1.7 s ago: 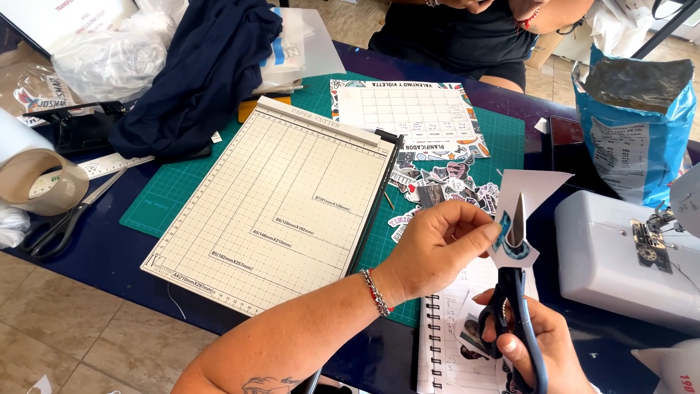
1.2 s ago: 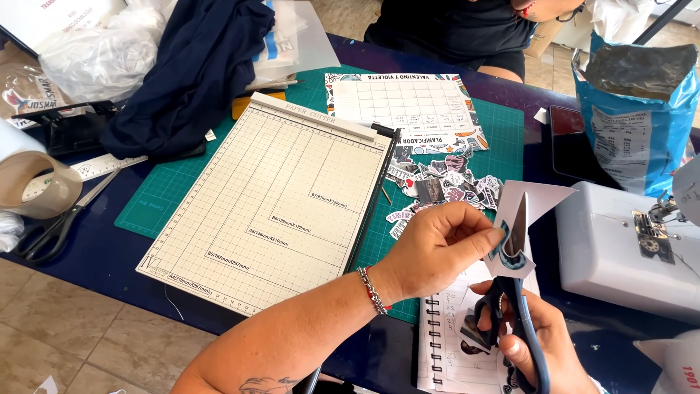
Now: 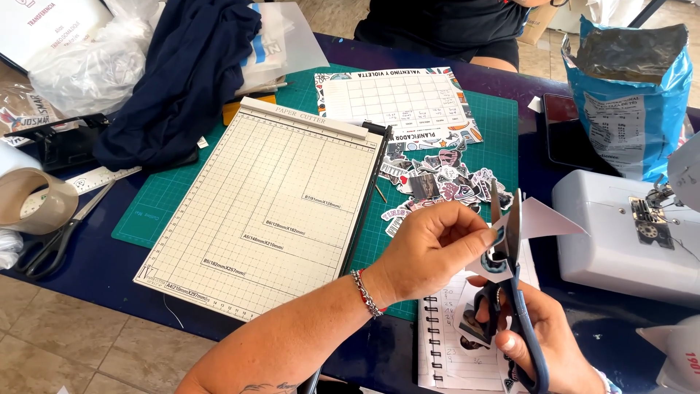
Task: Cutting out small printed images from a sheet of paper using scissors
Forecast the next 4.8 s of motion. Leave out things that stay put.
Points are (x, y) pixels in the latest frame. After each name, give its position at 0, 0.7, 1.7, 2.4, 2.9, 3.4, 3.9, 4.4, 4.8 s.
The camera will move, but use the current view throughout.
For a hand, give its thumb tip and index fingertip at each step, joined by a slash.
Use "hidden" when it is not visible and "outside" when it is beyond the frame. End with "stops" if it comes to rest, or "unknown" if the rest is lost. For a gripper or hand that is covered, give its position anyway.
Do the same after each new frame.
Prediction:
large scissors with dark blue handles: (509, 282) (509, 278) (580, 270) (523, 271) (494, 276) stops
teal printed paper cutout: (495, 252) (490, 239) (497, 279) (488, 234) (472, 214) (475, 218) (477, 218) (485, 223) (483, 221)
left hand: (491, 237)/(484, 244) (486, 232)/(482, 236) (505, 281)/(494, 260) (487, 226)/(484, 216) (472, 204)/(458, 202) (474, 207)/(460, 206) (475, 207)/(460, 205) (480, 215)/(467, 212) (479, 215)/(469, 209)
right hand: (503, 337)/(475, 284) (508, 341)/(480, 298) (506, 300)/(526, 268) (518, 335)/(484, 269) (492, 337)/(466, 272) (494, 337)/(466, 277) (489, 333)/(468, 285) (497, 334)/(471, 287) (491, 332)/(472, 292)

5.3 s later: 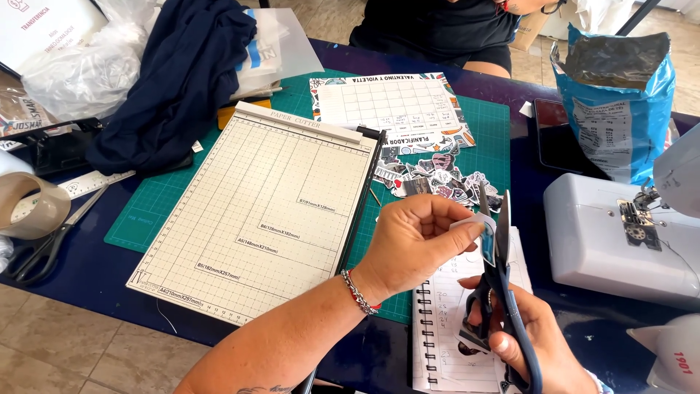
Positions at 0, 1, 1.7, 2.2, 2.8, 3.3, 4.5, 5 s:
teal printed paper cutout: (486, 238) (469, 233) (472, 226) (479, 216) (484, 214) (479, 220) (474, 222) (471, 229)
left hand: (479, 231)/(472, 223) (467, 213)/(459, 204) (485, 249)/(478, 228) (478, 236)/(465, 214) (465, 212)/(448, 193) (463, 212)/(451, 195) (473, 230)/(464, 200) (477, 234)/(468, 222)
right hand: (498, 340)/(465, 286) (490, 340)/(466, 301) (496, 340)/(468, 290) (500, 342)/(471, 297) (498, 348)/(466, 304) (493, 348)/(465, 308) (500, 349)/(464, 304) (503, 349)/(463, 294)

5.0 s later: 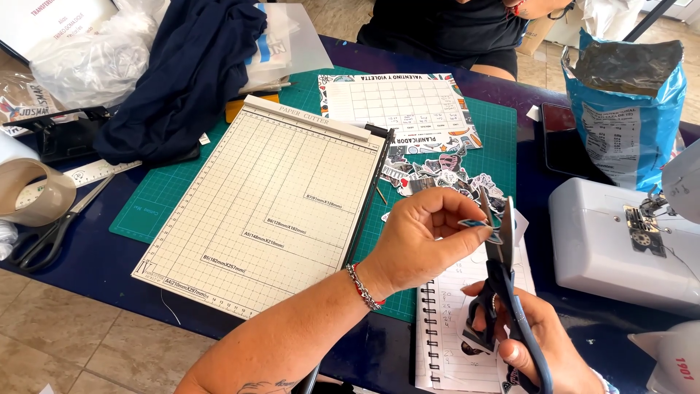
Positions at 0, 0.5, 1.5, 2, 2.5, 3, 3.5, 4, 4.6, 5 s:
teal printed paper cutout: (481, 229) (499, 228) (500, 237) (496, 234) (486, 225) (479, 221) (490, 231) (487, 228) (479, 222) (474, 222)
left hand: (488, 234)/(479, 221) (495, 247)/(482, 239) (486, 226)/(480, 229) (485, 227)/(480, 231) (477, 217)/(477, 223) (472, 209)/(472, 215) (489, 238)/(480, 243) (491, 236)/(483, 240) (486, 227)/(479, 232) (481, 230)/(471, 234)
right hand: (510, 349)/(468, 294) (509, 346)/(473, 297) (510, 341)/(474, 296) (506, 338)/(494, 315) (504, 338)/(475, 300) (498, 342)/(473, 303) (503, 345)/(472, 294) (512, 351)/(474, 305) (507, 341)/(473, 304) (505, 343)/(475, 310)

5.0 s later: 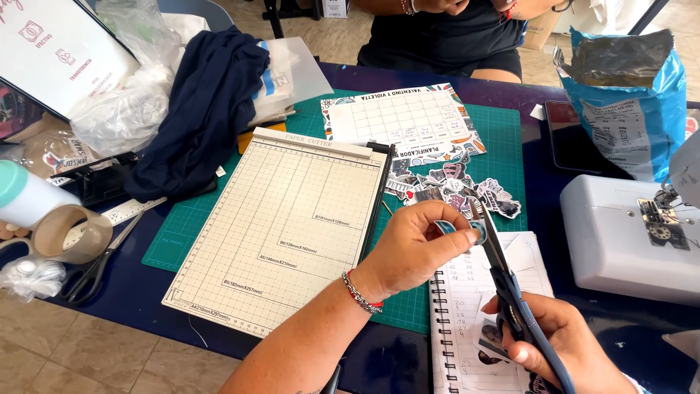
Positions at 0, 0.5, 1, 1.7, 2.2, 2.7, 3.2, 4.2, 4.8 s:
large scissors with dark blue handles: (506, 289) (508, 292) (517, 288) (515, 289) (517, 292) (549, 283) (629, 260) (629, 264) (521, 271)
teal printed paper cutout: (468, 230) (469, 239) (463, 233) (463, 235) (463, 236) (447, 209) hidden hidden hidden
small photo print with white border: (493, 339) (493, 339) (493, 339) (493, 339) (493, 339) (493, 339) (493, 339) (513, 244) (498, 207)
left hand: (476, 237)/(466, 242) (479, 247)/(471, 248) (479, 254)/(475, 241) (475, 259)/(474, 254) (472, 263)/(473, 256) (462, 226)/(430, 232) (415, 180)/(389, 145) (506, 243)/(520, 226) (505, 228)/(506, 191)
right hand: (513, 349)/(485, 317) (510, 361)/(494, 327) (533, 358)/(493, 307) (528, 353)/(496, 309) (529, 354)/(503, 316) (557, 351)/(516, 300) (619, 325)/(569, 272) (603, 322)/(563, 267) (518, 330)/(484, 281)

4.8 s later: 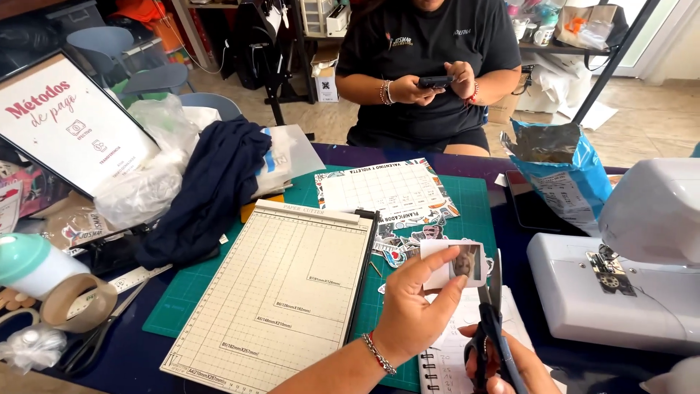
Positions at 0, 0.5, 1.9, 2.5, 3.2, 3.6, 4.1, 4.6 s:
small photo print with white border: (458, 263) (462, 267) (461, 267) (459, 267) (460, 256) (455, 263) (440, 251) (457, 266)
left hand: (463, 280)/(459, 249) (472, 288)/(463, 254) (469, 288)/(460, 255) (467, 287)/(458, 254) (448, 271)/(456, 258) (457, 281)/(451, 255) (446, 279)/(441, 246) (459, 291)/(462, 259)
right hand: (491, 377)/(462, 334) (487, 376)/(461, 331) (483, 376)/(470, 348) (478, 371)/(472, 350) (490, 382)/(465, 334) (482, 384)/(457, 334) (488, 389)/(454, 337) (488, 386)/(462, 333)

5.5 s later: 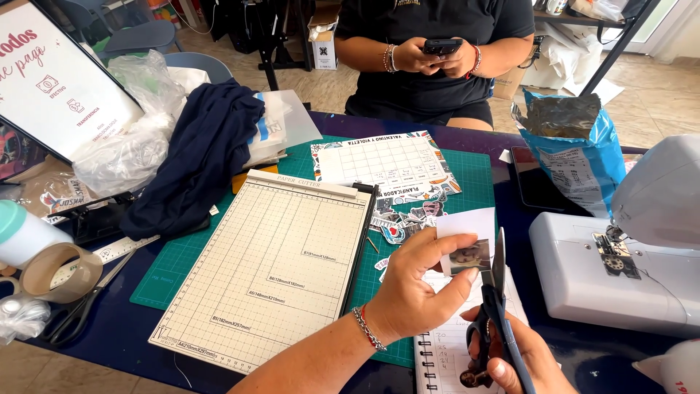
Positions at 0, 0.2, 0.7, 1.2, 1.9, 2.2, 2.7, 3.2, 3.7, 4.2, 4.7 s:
large scissors with dark blue handles: (493, 302) (493, 302) (493, 302) (494, 300) (482, 310) (479, 308) (486, 305) stops
small photo print with white border: (467, 246) (466, 246) (464, 244) (463, 239) (449, 219) (448, 219) (461, 244) (458, 250) (460, 250) (460, 250) (448, 242)
left hand: (471, 274)/(475, 240) (469, 268)/(473, 239) (468, 268)/(472, 238) (464, 258)/(468, 241) (433, 233)/(438, 217) (432, 232)/(438, 217) (454, 253)/(464, 249) (454, 257)/(464, 252) (452, 258)/(461, 255) (453, 258)/(462, 254) (454, 256)/(455, 244)
right hand: (492, 364)/(464, 317) (492, 364)/(467, 322) (484, 356)/(471, 329) (480, 356)/(473, 331) (488, 377)/(460, 338) (485, 372)/(457, 335) (486, 364)/(462, 315) (486, 364)/(460, 315) (487, 363)/(462, 321) (479, 357)/(469, 332) (493, 376)/(462, 328)

